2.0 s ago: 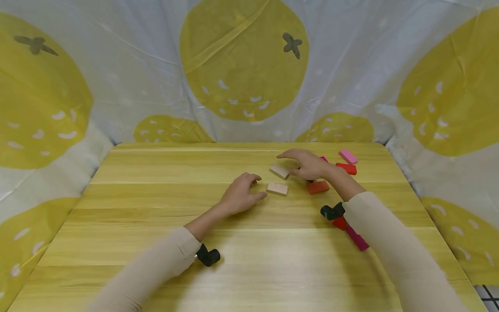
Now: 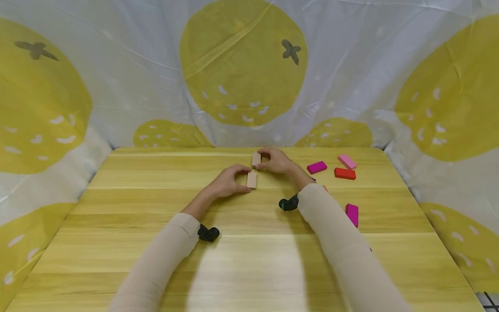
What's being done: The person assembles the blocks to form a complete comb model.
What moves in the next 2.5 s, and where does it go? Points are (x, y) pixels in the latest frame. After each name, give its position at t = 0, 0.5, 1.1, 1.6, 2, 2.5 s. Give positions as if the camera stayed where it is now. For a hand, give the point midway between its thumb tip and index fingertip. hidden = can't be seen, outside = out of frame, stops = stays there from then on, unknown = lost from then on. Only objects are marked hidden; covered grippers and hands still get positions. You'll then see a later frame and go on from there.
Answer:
left hand: (246, 180) (246, 178) (248, 175) (248, 175) (246, 165) (249, 164)
right hand: (251, 158) (251, 156) (252, 155) (251, 154) (256, 151) (280, 153)

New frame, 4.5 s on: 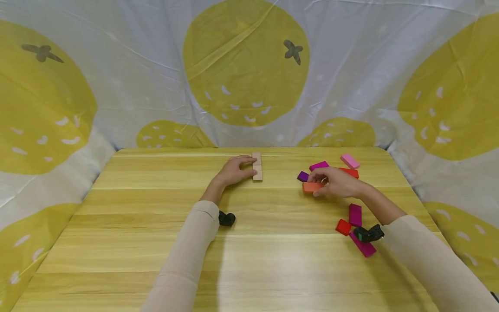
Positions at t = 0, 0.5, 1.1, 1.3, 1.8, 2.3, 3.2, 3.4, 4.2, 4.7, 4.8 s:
orange rectangular block: (313, 186) (289, 185) (270, 189) (267, 188) (265, 191) (260, 191) stops
right hand: (307, 190) (282, 189) (263, 190) (259, 190) (262, 190) (258, 194) (256, 194) (256, 193) (256, 192) (276, 182) (283, 180)

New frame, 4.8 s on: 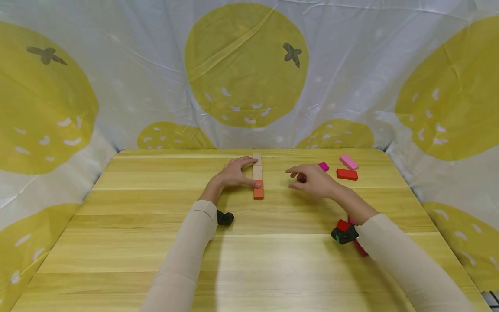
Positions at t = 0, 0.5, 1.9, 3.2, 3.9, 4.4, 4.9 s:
small red square block: (343, 225) (343, 225) (342, 227) (330, 206) (298, 201) (273, 204) (264, 207)
right hand: (283, 180) (318, 178) (335, 224) (321, 210) (291, 205) (267, 207) (258, 209)

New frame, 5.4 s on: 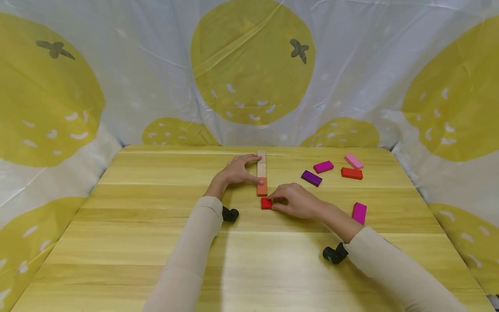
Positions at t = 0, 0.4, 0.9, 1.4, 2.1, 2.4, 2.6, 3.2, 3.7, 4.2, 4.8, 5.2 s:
magenta rectangular block: (359, 213) (359, 213) (359, 213) (359, 213) (359, 213) (359, 213) (359, 213) (359, 213) (359, 213) (363, 208) (355, 205) (336, 203)
left hand: (257, 169) (257, 169) (258, 169) (258, 169) (258, 169) (258, 169) (257, 169) (258, 179) (259, 188) stops
right hand: (264, 205) (261, 204) (261, 202) (261, 202) (283, 193) (296, 191) (305, 191) (336, 194) (351, 207) (352, 214) (344, 209) (327, 206)

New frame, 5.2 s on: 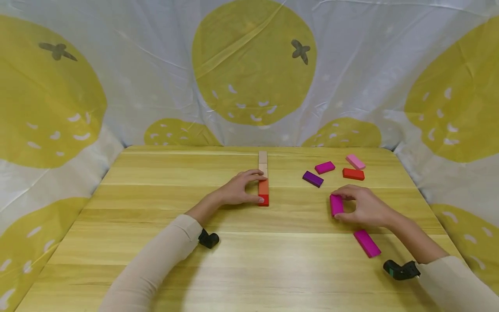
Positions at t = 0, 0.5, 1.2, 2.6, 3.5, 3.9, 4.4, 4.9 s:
magenta rectangular block: (337, 206) (314, 209) (291, 213) (270, 217) (263, 216) stops
right hand: (328, 207) (305, 211) (282, 215) (267, 221) (261, 221) (262, 221) (279, 222) (294, 223)

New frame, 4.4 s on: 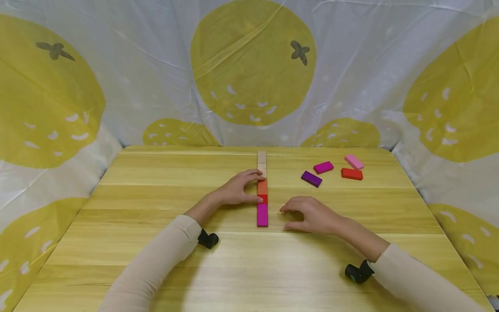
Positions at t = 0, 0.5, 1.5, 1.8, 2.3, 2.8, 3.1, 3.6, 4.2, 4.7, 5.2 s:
magenta rectangular block: (364, 241) (364, 241) (364, 241) (364, 241) (369, 249) (365, 245) (364, 237) (356, 227) (327, 221) (302, 223) (284, 231)
right hand: (277, 222) (293, 222) (331, 232) (341, 237) (356, 247) (355, 240) (354, 234) (344, 227) (316, 220) (292, 222) (274, 231)

